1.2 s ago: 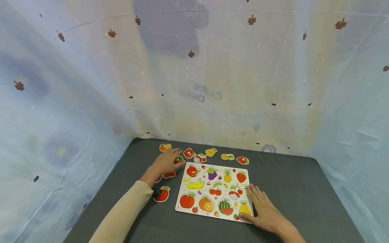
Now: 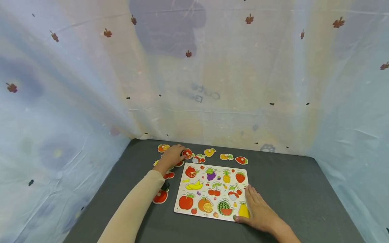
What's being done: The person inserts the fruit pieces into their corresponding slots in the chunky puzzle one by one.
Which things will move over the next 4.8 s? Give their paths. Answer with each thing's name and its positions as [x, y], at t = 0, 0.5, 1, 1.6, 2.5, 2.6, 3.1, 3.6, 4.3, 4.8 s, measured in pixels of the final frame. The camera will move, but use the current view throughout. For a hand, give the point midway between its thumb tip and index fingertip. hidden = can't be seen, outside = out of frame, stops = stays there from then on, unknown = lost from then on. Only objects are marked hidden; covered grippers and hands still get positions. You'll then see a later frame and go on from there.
red pomegranate puzzle piece: [188, 154] [188, 154] [188, 154] [188, 153] [189, 158] [189, 159] [190, 164] [191, 169] [192, 171] [192, 172]
left hand: [184, 154] [184, 155] [184, 155] [184, 154] [185, 160] [185, 161] [186, 166] [187, 171] stops

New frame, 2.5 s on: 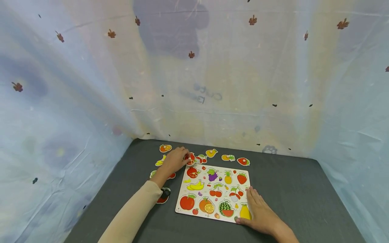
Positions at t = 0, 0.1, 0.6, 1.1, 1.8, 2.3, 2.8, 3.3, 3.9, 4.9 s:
red pomegranate puzzle piece: [190, 159] [190, 160] [192, 165] [192, 169] stops
left hand: [187, 161] [187, 161] [188, 166] [189, 171] [190, 172] [190, 173] [189, 173] [189, 174] [186, 173] [167, 173]

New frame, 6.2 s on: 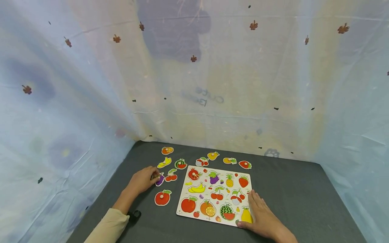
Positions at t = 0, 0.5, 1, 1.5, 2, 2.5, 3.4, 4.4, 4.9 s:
purple grapes puzzle piece: [160, 180] [160, 180] [160, 180] [160, 178] [168, 178] [174, 177] [189, 175] [205, 177] [211, 179]
left hand: [156, 180] [156, 180] [156, 180] [157, 178] [164, 178] [170, 177] [185, 176] [202, 176] [208, 178]

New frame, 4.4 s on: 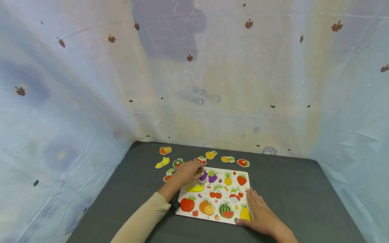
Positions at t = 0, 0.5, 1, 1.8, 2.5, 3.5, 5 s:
purple grapes puzzle piece: [203, 176] [209, 178] [213, 177] stops
left hand: [200, 175] [206, 177] [209, 177] [210, 177] [210, 177] [216, 164] [226, 159]

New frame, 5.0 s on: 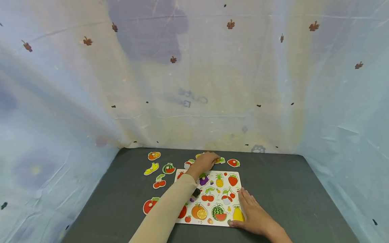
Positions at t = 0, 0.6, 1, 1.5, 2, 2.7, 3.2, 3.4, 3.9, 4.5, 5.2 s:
yellow pineapple puzzle piece: [219, 161] [218, 163] [217, 164] [216, 164] [217, 169] [219, 180] stops
left hand: [216, 160] [215, 163] [214, 163] [213, 164] [213, 169] [215, 179] [217, 181] [217, 181] [217, 181] [217, 181] [204, 181]

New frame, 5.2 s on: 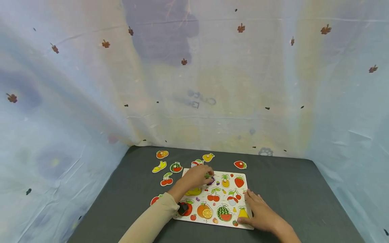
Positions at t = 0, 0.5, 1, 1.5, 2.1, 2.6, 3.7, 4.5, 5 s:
left hand: [211, 181] [199, 180] [189, 185] [184, 193] [182, 201] [183, 203] stops
right hand: [239, 208] [239, 203] [241, 193] [241, 180] [242, 169] stops

